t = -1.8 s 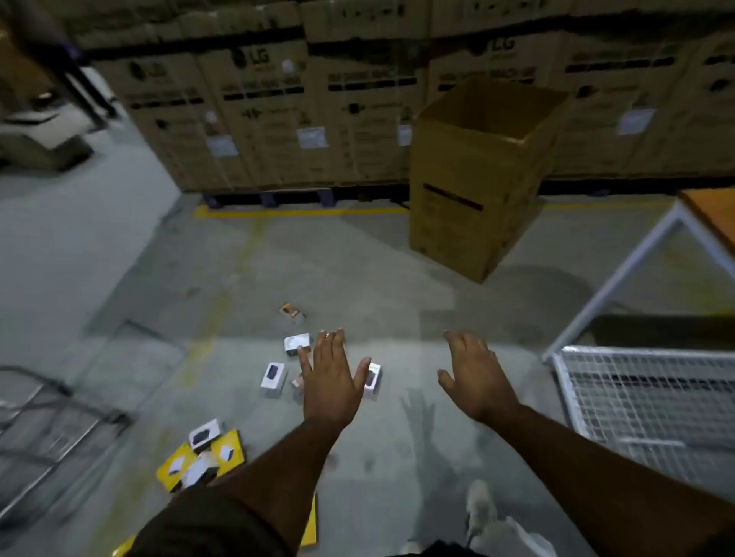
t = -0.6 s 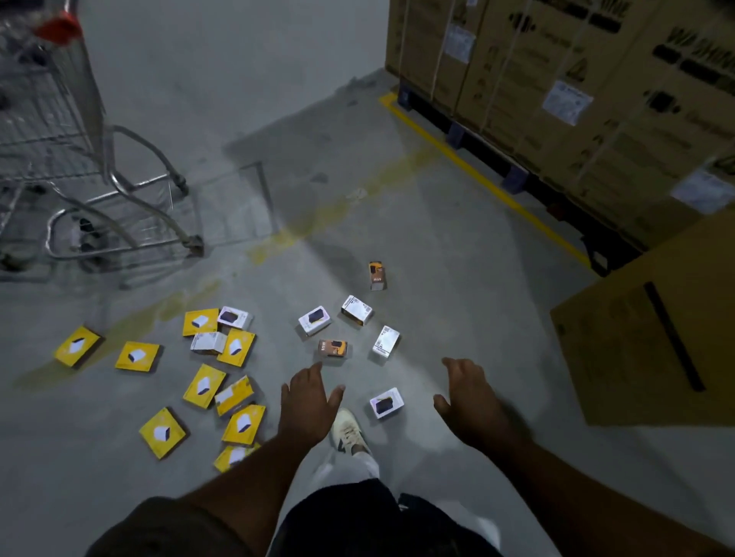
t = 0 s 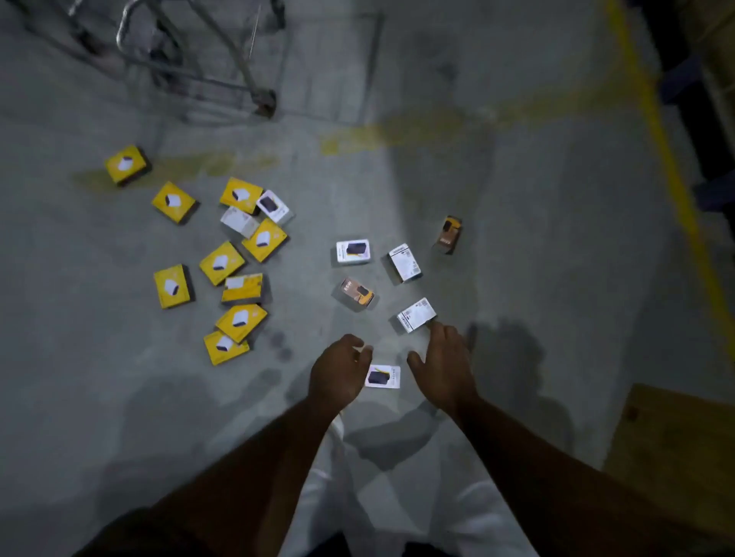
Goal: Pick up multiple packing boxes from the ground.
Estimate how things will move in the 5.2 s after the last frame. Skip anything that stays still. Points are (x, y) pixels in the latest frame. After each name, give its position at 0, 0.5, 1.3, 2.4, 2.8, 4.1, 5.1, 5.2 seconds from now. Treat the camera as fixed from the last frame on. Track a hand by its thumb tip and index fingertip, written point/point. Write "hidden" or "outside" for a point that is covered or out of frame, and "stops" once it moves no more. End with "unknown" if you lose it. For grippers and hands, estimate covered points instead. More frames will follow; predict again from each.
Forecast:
white Halley 20K box: (382, 376) (382, 376) (378, 345) (361, 332) (354, 327) (305, 292) outside hidden
white and brown 65W box: (416, 315) (416, 315) (406, 319) (362, 332) (342, 330) (288, 315) outside outside
white and brown 65W box: (357, 293) (357, 293) (357, 293) (357, 293) (357, 293) (271, 305) outside hidden
left hand: (367, 345)/(361, 345) (399, 359)/(400, 375) (391, 345)/(372, 352) (337, 318)/(367, 315) (325, 317)/(344, 319) (254, 298)/(293, 277) outside unknown
right hand: (413, 354)/(429, 330) (422, 331)/(426, 312) (404, 330)/(414, 311) (357, 328)/(358, 321) (361, 299)/(368, 291) (307, 285)/(290, 283) unknown

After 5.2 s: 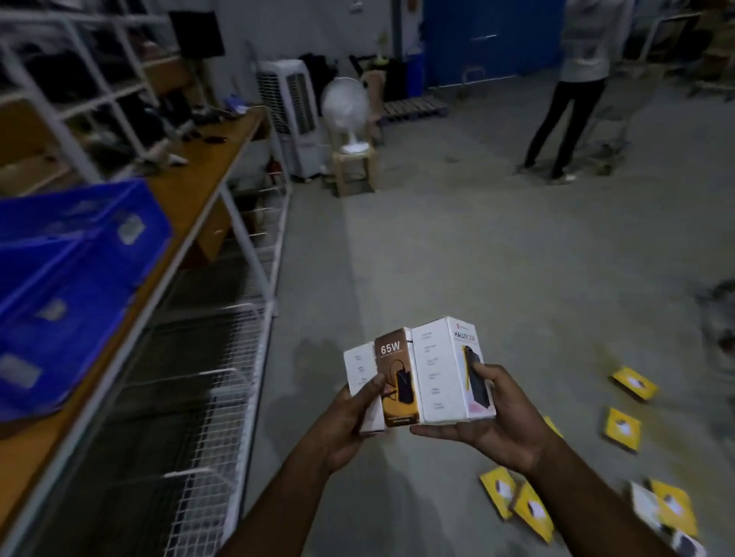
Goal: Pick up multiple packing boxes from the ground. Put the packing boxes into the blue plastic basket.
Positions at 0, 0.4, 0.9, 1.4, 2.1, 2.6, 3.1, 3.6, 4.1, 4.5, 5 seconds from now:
white Halley 20K box: (452, 371) (297, 312) (124, 276) outside (32, 274) (46, 276) (46, 276) (46, 276) hidden hidden hidden
white and brown 65W box: (396, 378) (254, 343) (81, 319) outside (31, 312) (27, 326) (27, 326) (27, 326) hidden hidden hidden
white and brown 65W box: (363, 387) (216, 365) (28, 344) outside (10, 334) outside outside outside hidden hidden hidden
left hand: (387, 378)/(390, 374) (236, 349)/(239, 349) (47, 316)/(36, 322) outside (3, 297)/outside (11, 302)/outside (38, 257)/outside (177, 251)/(170, 238) (354, 333)/(356, 319) (493, 441)/(503, 431) outside
right hand: (462, 367)/(428, 363) (302, 306)/(274, 316) (125, 262)/(95, 283) outside (12, 261)/(25, 270) (19, 278)/(41, 271) (19, 246)/(15, 237) (205, 256)/(214, 244) (385, 343)/(402, 333) (546, 513)/(575, 514) outside

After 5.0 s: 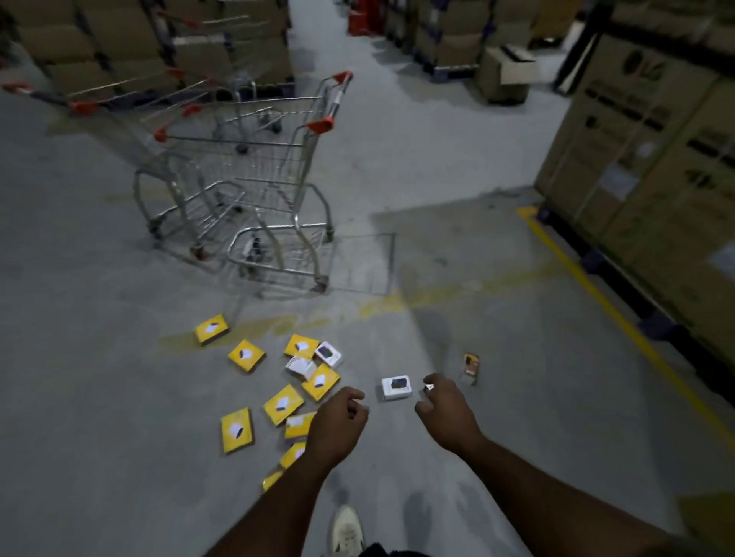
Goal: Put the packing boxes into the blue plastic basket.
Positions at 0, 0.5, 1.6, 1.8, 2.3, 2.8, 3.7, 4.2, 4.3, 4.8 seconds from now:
white Halley 20K box: (396, 387) (396, 387) (396, 387) (397, 385) (414, 366) (425, 354) (435, 358) hidden hidden hidden
white and brown 65W box: (430, 388) (430, 388) (430, 388) (434, 389) (430, 368) (438, 363) (447, 367) (426, 355) (421, 352) (376, 350)
white and brown 65W box: (470, 368) (470, 368) (470, 368) (470, 368) (470, 368) (470, 368) (469, 365) (450, 334) (441, 332) (399, 336)
left hand: (365, 409)/(366, 400) (397, 361)/(398, 357) (415, 389)/(404, 370) (401, 397)/(397, 375) (416, 361)/(419, 365) (442, 351)/(431, 356) (454, 357)/(440, 364) (433, 345)/(422, 352) (429, 337)/(416, 347) (389, 334)/(376, 344)
right hand: (416, 403)/(421, 386) (455, 364)/(461, 353) (436, 387)/(447, 379) (433, 397)/(444, 379) (431, 362)/(435, 362) (445, 354)/(441, 355) (460, 365)/(476, 369) (459, 336)/(453, 335) (451, 332)/(443, 335) (402, 325)/(393, 329)

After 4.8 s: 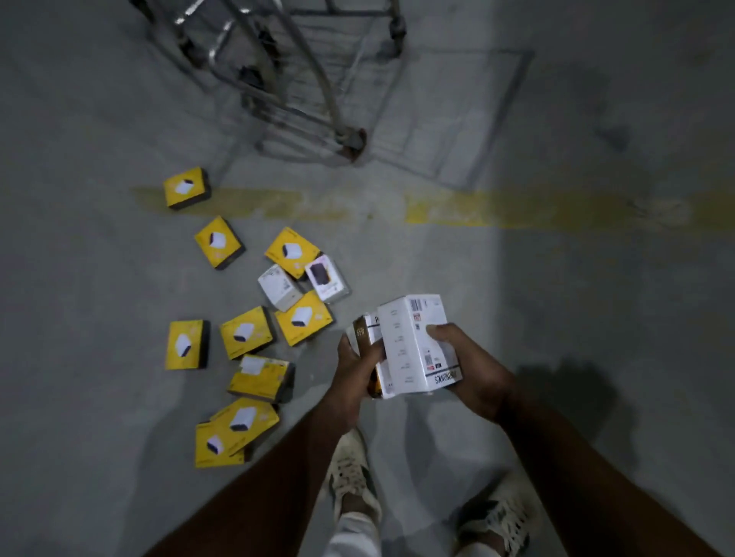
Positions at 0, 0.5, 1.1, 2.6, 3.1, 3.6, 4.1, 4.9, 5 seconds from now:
white and brown 65W box: (366, 345) (103, 392) hidden hidden hidden hidden hidden hidden hidden
white and brown 65W box: (418, 343) (196, 341) hidden hidden hidden hidden hidden hidden hidden
left hand: (390, 338)/(372, 329) (59, 350)/(138, 334) unknown
right hand: (429, 332)/(408, 328) (114, 331)/(133, 325) unknown

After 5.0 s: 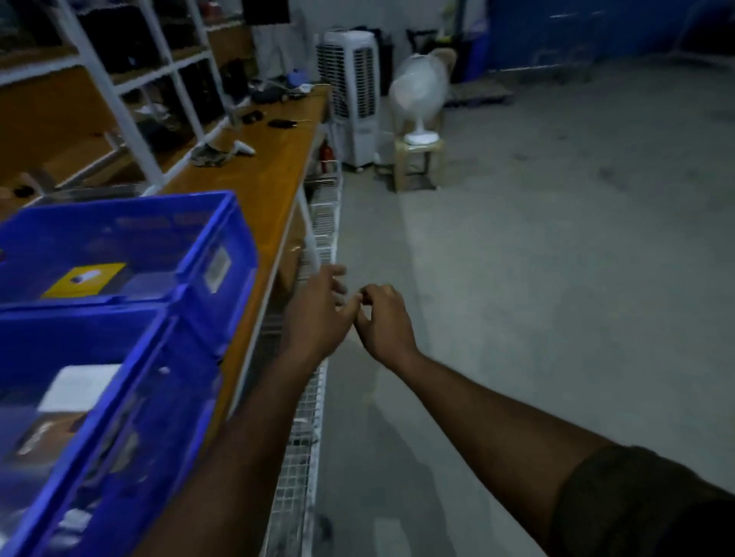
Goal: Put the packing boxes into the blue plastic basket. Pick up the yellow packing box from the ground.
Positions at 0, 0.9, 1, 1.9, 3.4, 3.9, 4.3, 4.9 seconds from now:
left hand: (359, 294)/(345, 270) (717, 465)/(705, 442) outside outside outside outside outside outside
right hand: (355, 308)/(356, 302) outside outside outside outside outside outside outside

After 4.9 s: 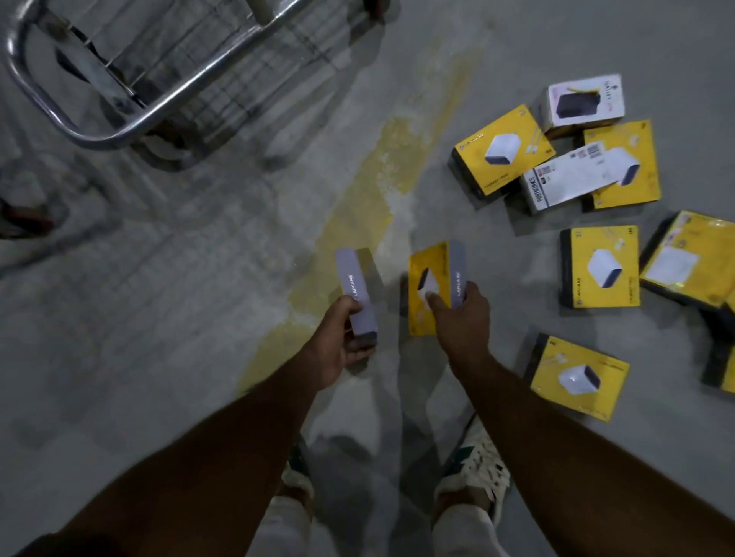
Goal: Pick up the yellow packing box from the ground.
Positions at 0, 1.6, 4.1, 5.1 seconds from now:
yellow charger box: (357, 295) (491, 356) (552, 290) hidden
yellow charger box: (436, 288) (525, 367) (539, 284) hidden
yellow charger box: (579, 378) (562, 372) (505, 268) hidden
yellow charger box: (602, 266) (602, 266) (612, 250) hidden
left hand: (371, 304)/(375, 308) (544, 356)/(527, 355) (509, 233)/(508, 262) unknown
right hand: (419, 294)/(437, 297) (568, 392)/(594, 351) (614, 264)/(621, 269) unknown

